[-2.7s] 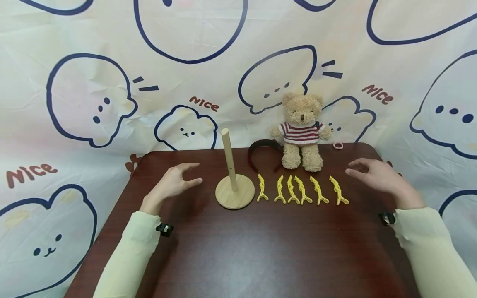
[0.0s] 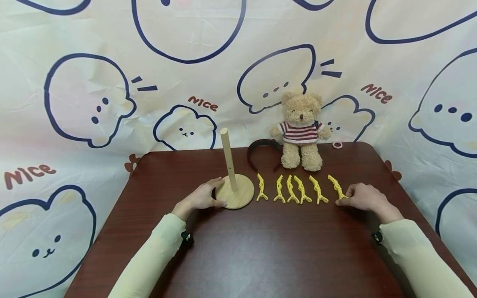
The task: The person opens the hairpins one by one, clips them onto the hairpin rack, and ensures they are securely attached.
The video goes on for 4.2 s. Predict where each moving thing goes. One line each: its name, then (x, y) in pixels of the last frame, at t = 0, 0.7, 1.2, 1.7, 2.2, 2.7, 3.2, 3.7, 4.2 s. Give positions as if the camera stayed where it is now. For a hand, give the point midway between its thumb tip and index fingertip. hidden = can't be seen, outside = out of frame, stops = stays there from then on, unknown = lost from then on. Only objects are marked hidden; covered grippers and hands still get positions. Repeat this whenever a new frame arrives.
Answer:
yellow hair clip: (338, 188) (340, 184) (336, 180) (325, 178) (310, 178) (297, 179) (286, 180) (274, 182) (265, 184)
right hand: (337, 203) (343, 196) (342, 190) (331, 185) (318, 184) (306, 183) (293, 185) (281, 187) (272, 189)

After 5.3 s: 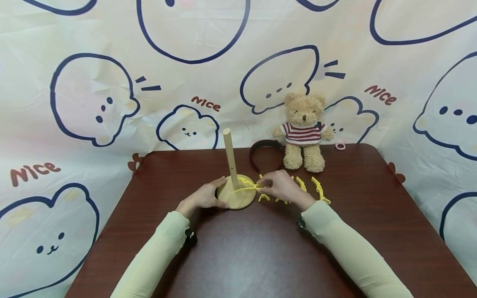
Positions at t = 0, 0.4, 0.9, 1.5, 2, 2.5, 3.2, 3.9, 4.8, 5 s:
right hand: (252, 189) (248, 188) (247, 187) (246, 186) (246, 186) (246, 186) (253, 185) (274, 188) (305, 191) (310, 192)

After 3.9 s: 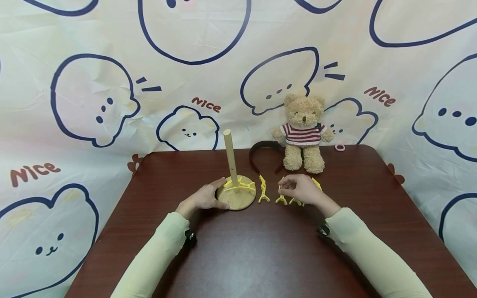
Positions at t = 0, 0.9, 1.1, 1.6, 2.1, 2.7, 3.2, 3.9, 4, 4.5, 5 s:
yellow hair clip: (317, 185) (317, 185) (317, 185) (317, 185) (319, 189) (318, 189) (318, 186) (305, 182) (303, 182) (289, 180) (274, 179)
right hand: (274, 188) (305, 191) (310, 193) (316, 197) (319, 202) (322, 203) (322, 195) (312, 188) (309, 188) (296, 186) (281, 184)

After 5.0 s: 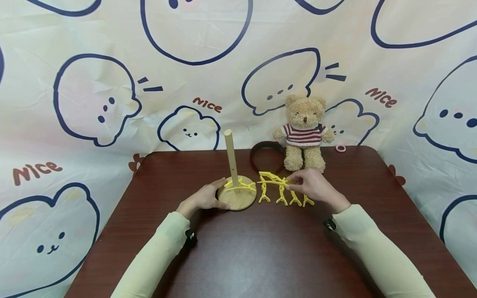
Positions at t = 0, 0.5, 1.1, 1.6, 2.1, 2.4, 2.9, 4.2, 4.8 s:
yellow hair clip: (274, 179) (260, 178) (248, 177) (241, 178) stops
right hand: (282, 184) (267, 183) (254, 182) (248, 182) (246, 181) (246, 181) (246, 181) (273, 183) (292, 192)

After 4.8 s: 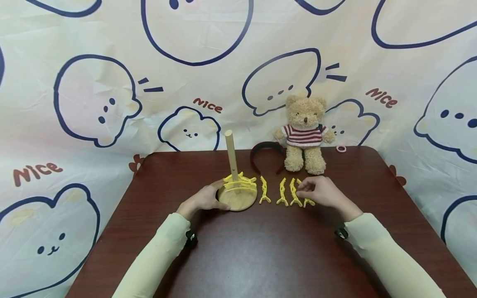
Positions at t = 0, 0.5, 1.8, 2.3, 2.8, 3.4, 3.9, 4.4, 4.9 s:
yellow hair clip: (305, 196) (305, 196) (305, 189) (306, 188) (304, 182) (288, 179) (274, 175) (260, 174) (248, 173)
right hand: (293, 193) (302, 201) (310, 204) (313, 198) (312, 188) (295, 183) (282, 180) (268, 179) (257, 177)

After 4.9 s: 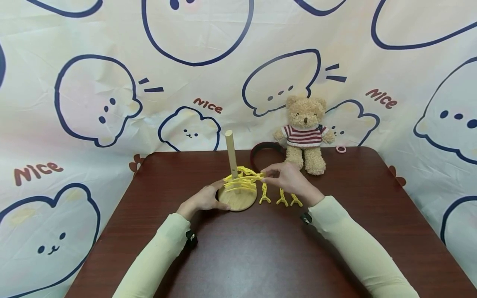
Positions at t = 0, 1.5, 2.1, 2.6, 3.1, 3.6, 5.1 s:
right hand: (257, 177) (246, 175) (246, 174) (251, 174) (267, 179) (283, 189) (297, 202)

